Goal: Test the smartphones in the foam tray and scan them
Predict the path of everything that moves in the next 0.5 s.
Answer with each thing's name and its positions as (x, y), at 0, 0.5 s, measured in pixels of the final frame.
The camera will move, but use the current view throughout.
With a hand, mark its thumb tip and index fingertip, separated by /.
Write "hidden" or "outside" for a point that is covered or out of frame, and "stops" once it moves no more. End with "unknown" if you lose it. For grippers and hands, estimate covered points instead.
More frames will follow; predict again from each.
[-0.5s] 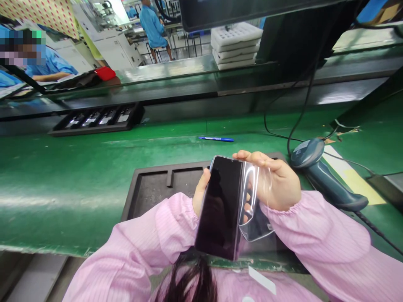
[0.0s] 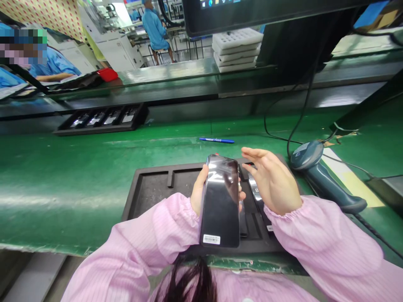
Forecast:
black smartphone with clear protective film: (222, 201) (200, 200)
left hand: (205, 165)/(239, 178) (198, 165)/(215, 185)
right hand: (261, 156)/(253, 153) (202, 193)/(208, 186)

